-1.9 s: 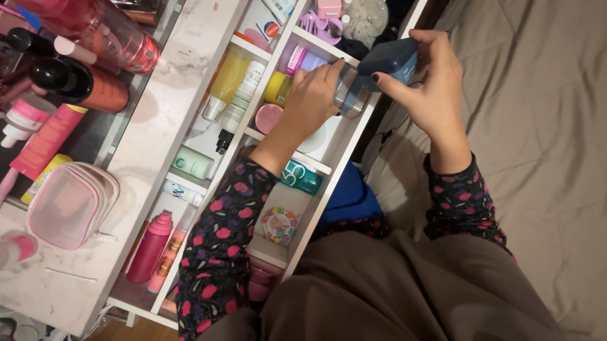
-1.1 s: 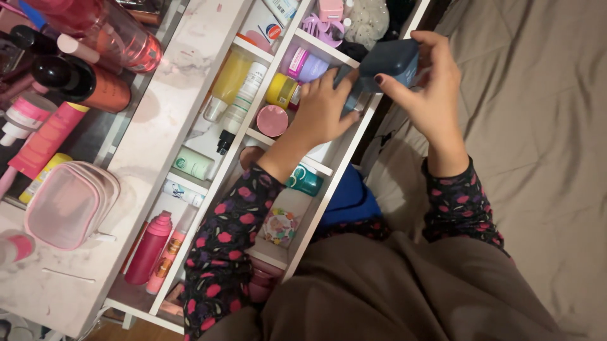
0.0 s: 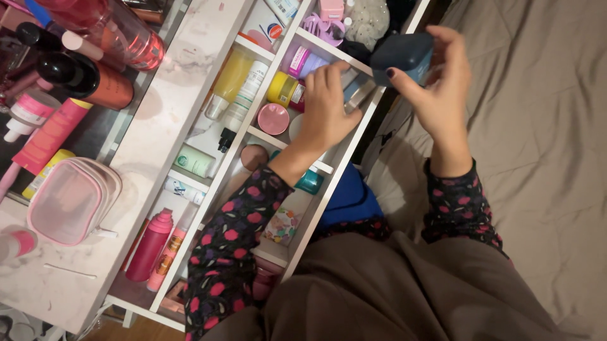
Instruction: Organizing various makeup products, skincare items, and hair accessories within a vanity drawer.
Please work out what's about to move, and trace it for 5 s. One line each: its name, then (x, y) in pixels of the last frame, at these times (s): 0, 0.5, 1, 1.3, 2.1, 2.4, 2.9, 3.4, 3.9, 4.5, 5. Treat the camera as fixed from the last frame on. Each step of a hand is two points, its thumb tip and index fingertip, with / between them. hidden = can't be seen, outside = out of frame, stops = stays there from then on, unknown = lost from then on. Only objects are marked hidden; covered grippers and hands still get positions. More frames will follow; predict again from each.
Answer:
dark blue square jar: (403, 60) (354, 93) (342, 81) (336, 74) (332, 80) (332, 80) (332, 80) (342, 76) (350, 80) (348, 84) (332, 79)
clear jar with blue lid: (358, 92) (326, 52) (320, 80) (306, 88) (350, 111) (363, 81) (350, 104) (356, 91) stops
clear jar with blue lid: (345, 80) (300, 45) (291, 76) (276, 81) (319, 124) (332, 139) stops
left hand: (355, 105)/(345, 63) (326, 73)/(293, 31) (320, 101)/(283, 61) (307, 109)/(267, 71) (325, 148)/(324, 95) (327, 156)/(342, 113) (329, 148)/(333, 117) (329, 103)/(339, 73) (339, 121)/(353, 74) (329, 106)/(341, 66) (338, 193)/(340, 148)
right hand: (395, 74)/(431, 34) (345, 113)/(356, 69) (326, 97)/(339, 56) (330, 102)/(345, 83) (353, 134)/(345, 87) (354, 107)/(369, 68) (348, 128)/(343, 99) (385, 93)/(372, 62) (419, 95)/(422, 65) (414, 92)/(417, 67) (372, 113)/(381, 100)

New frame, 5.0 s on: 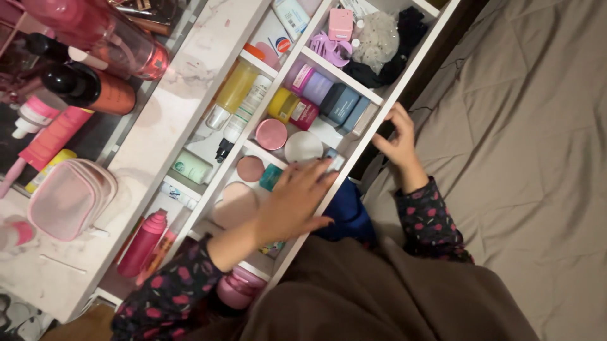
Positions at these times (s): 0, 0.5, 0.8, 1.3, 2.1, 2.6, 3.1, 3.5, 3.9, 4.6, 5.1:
small pink box: (340, 24) (340, 24) (340, 20) (366, 27) hidden hidden (311, 120) stops
white sheer beaded scrunchie: (376, 39) (376, 39) (376, 39) (376, 39) (376, 39) (376, 39) (376, 39) (356, 34) outside (379, 21) (371, 27)
pair of white-capped nail polish bottles: (356, 44) (356, 44) (356, 44) (356, 44) (356, 44) (356, 44) (356, 44) (356, 44) (342, 27) outside (305, 6)
left hand: (328, 213)/(334, 169) (326, 216)/(331, 176) (325, 219)/(332, 178) (325, 216)/(329, 179) (325, 215)/(328, 178) (326, 219)/(322, 183) (290, 252)/(295, 210) (294, 191)/(298, 169) (343, 41)/(344, 18) outside (307, 17)/outside
right hand: (373, 134)/(383, 122) (389, 80)/(391, 76) (338, 33)/(342, 10) (366, 40)/(366, 19) (317, 136)/(323, 131) (315, 148)/(316, 133) (385, 1)/outside (364, 47)/(356, 16) outside (379, 31)/(382, 9) (343, 30)/(335, 17)

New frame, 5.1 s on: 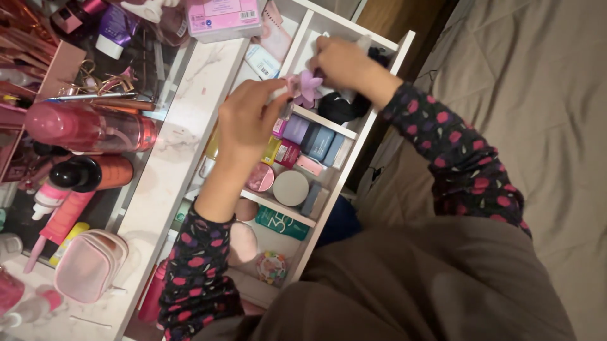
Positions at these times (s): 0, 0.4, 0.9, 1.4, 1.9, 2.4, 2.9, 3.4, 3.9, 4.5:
pair of white-capped nail polish bottles: (284, 90) (275, 91) (249, 118) (227, 178) (171, 263) (175, 286) (199, 283) (239, 273) (238, 285) (222, 260)
dark red nail polish with black cap: (304, 104) (304, 104) (304, 104) (287, 141) (269, 178) (251, 216) (219, 257) (236, 264) (250, 269) (233, 252)
left hand: (287, 93)/(283, 81) (275, 97)/(272, 83) (250, 124)/(242, 112) (232, 180)/(224, 167) (178, 261)/(169, 252) (185, 284)/(176, 275) (202, 293)/(195, 281) (212, 290)/(212, 280) (209, 300)/(211, 290) (213, 292)/(212, 286)
right hand: (323, 79)/(314, 69) (334, 54)/(339, 48) (320, 88)/(319, 56) (314, 99)/(308, 97) (308, 97)/(305, 83) (244, 244)/(240, 232) (216, 282)/(206, 264) (253, 277)/(240, 261) (253, 282)/(237, 273) (232, 262)/(227, 254)

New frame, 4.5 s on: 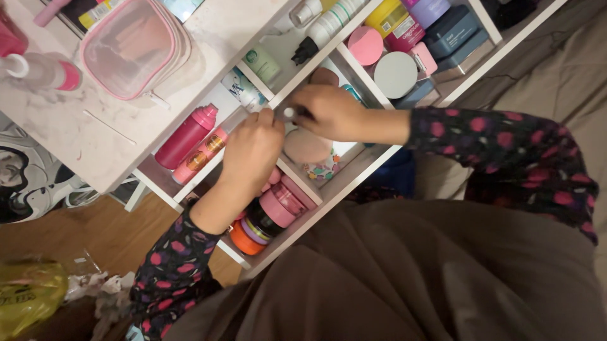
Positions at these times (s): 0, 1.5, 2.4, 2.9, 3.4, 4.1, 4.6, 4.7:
pair of white-capped nail polish bottles: (291, 113) (321, 172) stops
dark red nail polish with black cap: (303, 112) (338, 149) (337, 156) stops
nail polish with pink cap: hidden hidden (345, 155) (351, 147) (357, 139) stops
left hand: (269, 141)/(271, 134) (315, 174)/(316, 170) (330, 161)/(332, 145) (330, 160)/(333, 157) (399, 74)/(388, 79) outside outside outside
right hand: (297, 122)/(294, 111) (339, 167)/(338, 157) (351, 162)/(341, 161) (348, 161)/(344, 159) outside outside outside outside

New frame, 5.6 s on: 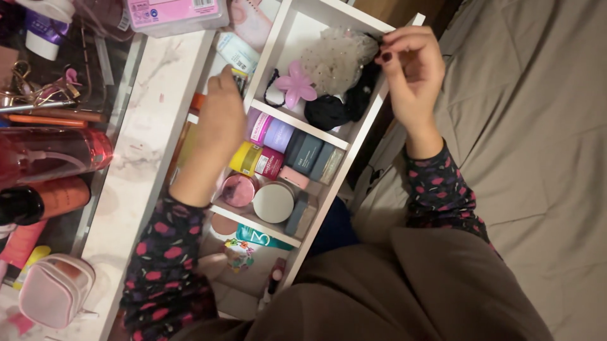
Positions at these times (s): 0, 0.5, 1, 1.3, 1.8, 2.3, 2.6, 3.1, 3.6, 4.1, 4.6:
white sheer beaded scrunchie: (337, 59) (345, 51) (297, 39) stops
black fabric headband: (327, 111) (327, 111) (323, 95) (320, 82) (322, 103) (344, 111) (316, 95) (317, 39) (290, 28) (329, 43) (314, 55)
black ruffled scrunchie: (365, 85) (365, 85) (365, 85) (339, 58) (338, 67) stops
small packet with barcode label: (239, 80) (211, 85) stops
left hand: (226, 96)/(226, 66) (318, 83)/(332, 70) (334, 107)/(340, 97) (312, 78)/(313, 61) (301, 102)/(301, 85) (330, 111)/(338, 95) (256, 93)/(259, 70) (302, 78)/(292, 37) (179, 34)/(221, 45) (331, 52)/(335, 44) (326, 50)/(335, 40)
right hand: (386, 52)/(392, 47) (403, 42)/(413, 33) (413, 38)/(421, 32) (415, 38)/(423, 32) (359, 84)/(356, 75) (376, 59)/(376, 51) (335, 102)/(330, 84) (342, 18)/(330, 18) outside (344, 39)/(340, 34) (336, 92)/(319, 69)

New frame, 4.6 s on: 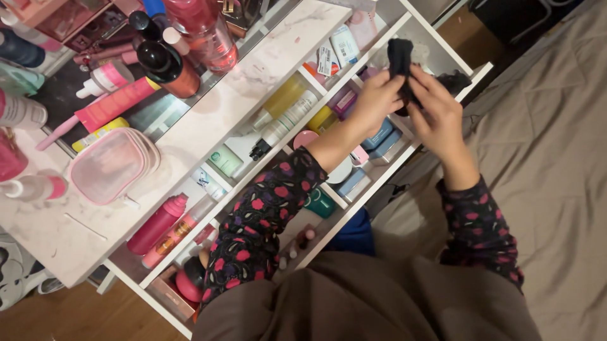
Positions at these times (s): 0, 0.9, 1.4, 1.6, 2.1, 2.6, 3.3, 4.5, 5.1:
black fabric headband: (401, 71) (427, 81) (400, 94) stops
small packet with barcode label: (324, 61) (324, 61) (324, 61) (324, 61) (320, 59) (311, 45) hidden hidden hidden
orange plastic comb: (311, 70) (311, 70) (311, 70) (311, 70) (311, 70) (311, 70) (311, 70) (333, 53) (326, 63)
left hand: (402, 75)/(411, 71) (394, 113)/(400, 87) (314, 113)/(322, 92) (315, 145)/(318, 122) (297, 210)/(309, 178) (285, 199)/(292, 175) (293, 191)/(299, 169) (299, 126)/(301, 106) (299, 128)/(301, 109)
right hand: (411, 103)/(412, 78) (433, 86)/(425, 59) (406, 110)/(392, 104) (391, 80)/(384, 73) (329, 61)/(318, 49) (312, 55)/(311, 45) (297, 81)/(289, 63) (339, 61)/(329, 56) (329, 72)/(328, 62)

